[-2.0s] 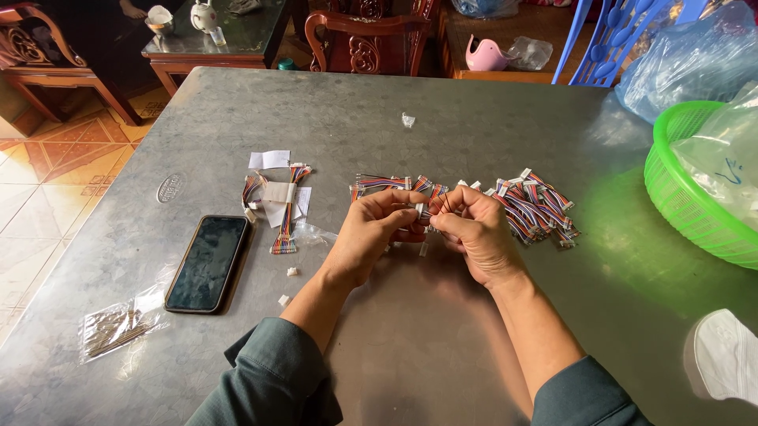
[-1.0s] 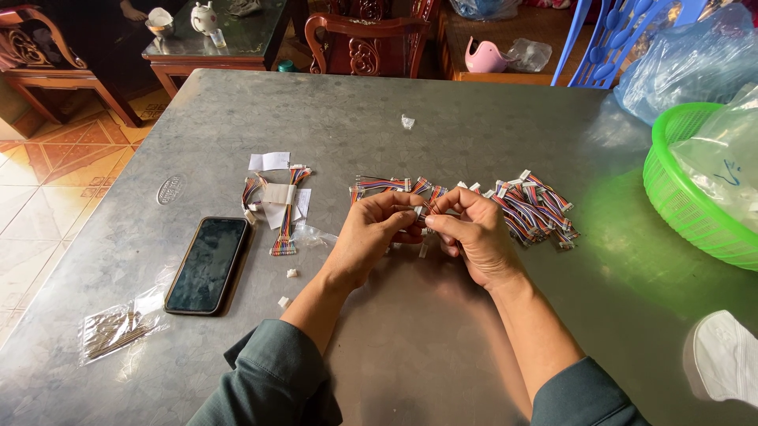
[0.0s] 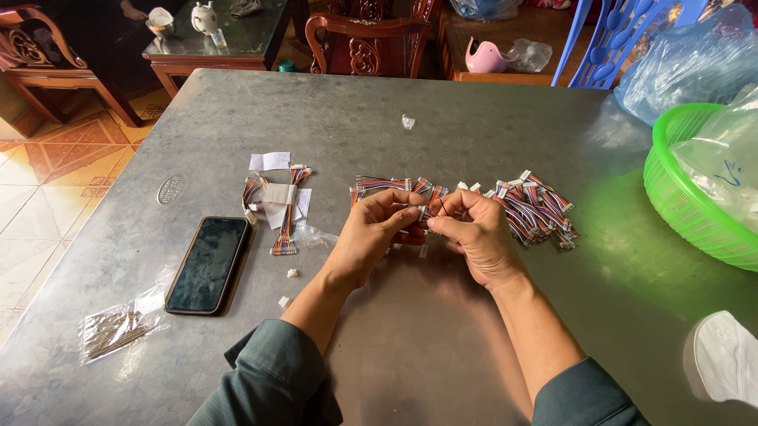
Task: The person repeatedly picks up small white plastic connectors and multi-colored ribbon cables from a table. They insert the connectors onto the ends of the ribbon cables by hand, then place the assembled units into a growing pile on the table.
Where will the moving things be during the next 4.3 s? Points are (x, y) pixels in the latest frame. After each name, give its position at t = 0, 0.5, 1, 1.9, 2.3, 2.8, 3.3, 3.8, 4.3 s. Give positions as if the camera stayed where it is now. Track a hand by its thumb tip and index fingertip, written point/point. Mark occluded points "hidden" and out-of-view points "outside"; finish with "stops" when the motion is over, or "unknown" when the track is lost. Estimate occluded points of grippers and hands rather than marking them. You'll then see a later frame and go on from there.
multi-colored ribbon cable: (435, 213) (435, 214) (434, 215) (434, 218) (433, 219) (433, 219) (486, 204) stops
small white plastic connector: (422, 212) (421, 211) (421, 211) (421, 213) (421, 213) (423, 214) (474, 193) stops
left hand: (419, 211)/(425, 203) (423, 208)/(424, 206) (419, 212)/(425, 202) (420, 217)/(426, 205) (420, 216)/(426, 205) (420, 216)/(428, 203) (393, 210)/(386, 206) (405, 240)/(394, 237) (398, 225)/(396, 216)
right hand: (430, 223)/(441, 223) (427, 227)/(436, 225) (432, 222)/(442, 221) (432, 218)/(444, 220) (432, 224)/(441, 225) (430, 221)/(440, 222) (477, 213)/(485, 208) (434, 228)/(445, 227) (447, 220)/(453, 225)

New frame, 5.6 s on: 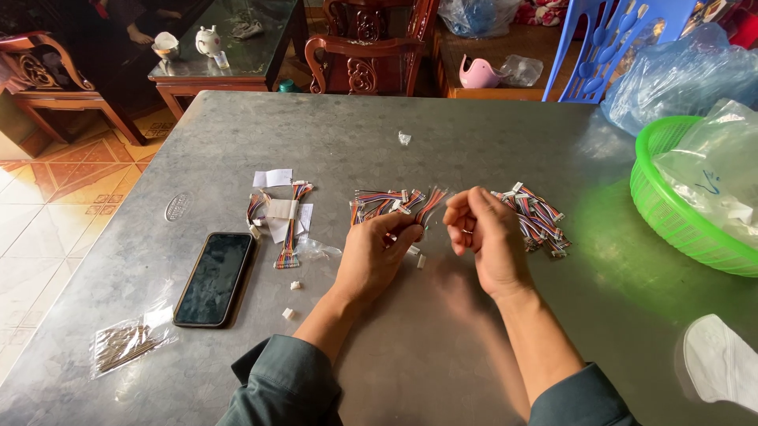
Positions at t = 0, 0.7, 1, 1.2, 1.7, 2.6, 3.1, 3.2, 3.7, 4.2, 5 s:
multi-colored ribbon cable: (428, 209) (427, 207) (443, 207) (455, 210) (451, 207) (433, 213) (432, 216) (432, 215) (430, 216) (430, 218) (443, 217)
small white plastic connector: (420, 260) (420, 260) (420, 260) (420, 260) (416, 246) (407, 219) (407, 213) (407, 214) (408, 216) stops
left hand: (421, 231)/(424, 227) (417, 234)/(420, 230) (427, 248)/(419, 236) (433, 272)/(413, 257) (433, 251)/(428, 250) (414, 222)/(412, 213) (409, 215)/(414, 204) (409, 216)/(414, 205) (411, 217)/(415, 209) (407, 220)/(413, 209) (414, 226)/(418, 209)
right hand: (471, 189)/(451, 204) (454, 190)/(449, 216) (443, 196)/(442, 200) (449, 195)/(452, 203) (441, 211)/(444, 209) (420, 219)/(424, 215) (422, 224)/(424, 220) (421, 225)/(425, 220) (421, 225)/(426, 220) (418, 225)/(421, 226) (426, 230)/(433, 227)

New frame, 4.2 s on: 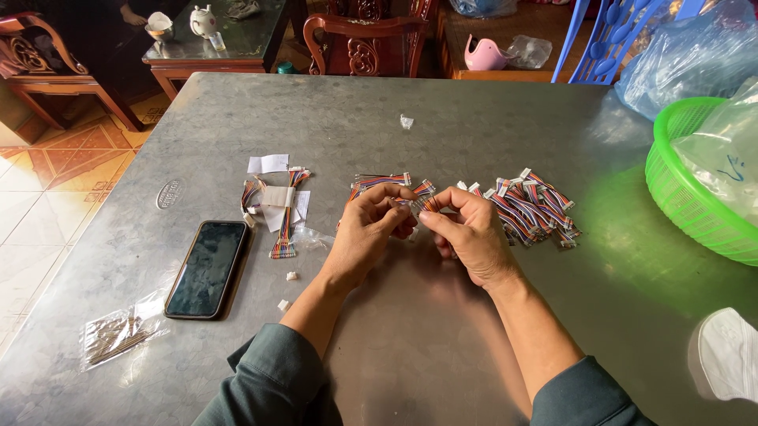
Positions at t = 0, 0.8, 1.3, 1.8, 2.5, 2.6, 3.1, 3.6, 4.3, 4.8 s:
left hand: (408, 208)/(415, 197) (416, 215)/(420, 197) (417, 219)/(421, 200) (420, 210)/(422, 208) (419, 219)/(423, 198) (418, 219)/(422, 199) (422, 207)/(421, 206) (418, 217)/(420, 196) (414, 217)/(418, 198) (421, 206)/(422, 205)
right hand: (420, 213)/(423, 215) (428, 219)/(435, 216) (423, 221)/(431, 217) (420, 219)/(428, 216) (424, 217)/(431, 215) (421, 219)/(430, 217) (421, 222)/(422, 219) (431, 219)/(439, 215) (425, 218)/(432, 219) (423, 219)/(428, 216)

